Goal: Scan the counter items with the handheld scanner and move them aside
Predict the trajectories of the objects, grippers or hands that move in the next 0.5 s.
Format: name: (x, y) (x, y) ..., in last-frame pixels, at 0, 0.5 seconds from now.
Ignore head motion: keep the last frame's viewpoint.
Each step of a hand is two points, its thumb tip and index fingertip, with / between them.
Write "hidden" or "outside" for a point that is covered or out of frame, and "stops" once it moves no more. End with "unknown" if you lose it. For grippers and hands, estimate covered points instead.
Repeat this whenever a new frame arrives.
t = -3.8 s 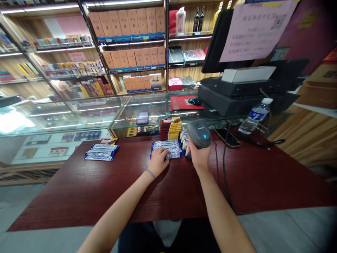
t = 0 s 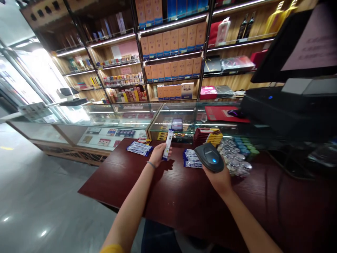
gray handheld barcode scanner: (210, 157) (201, 160)
left hand: (167, 143)/(169, 145) (171, 149)/(174, 148)

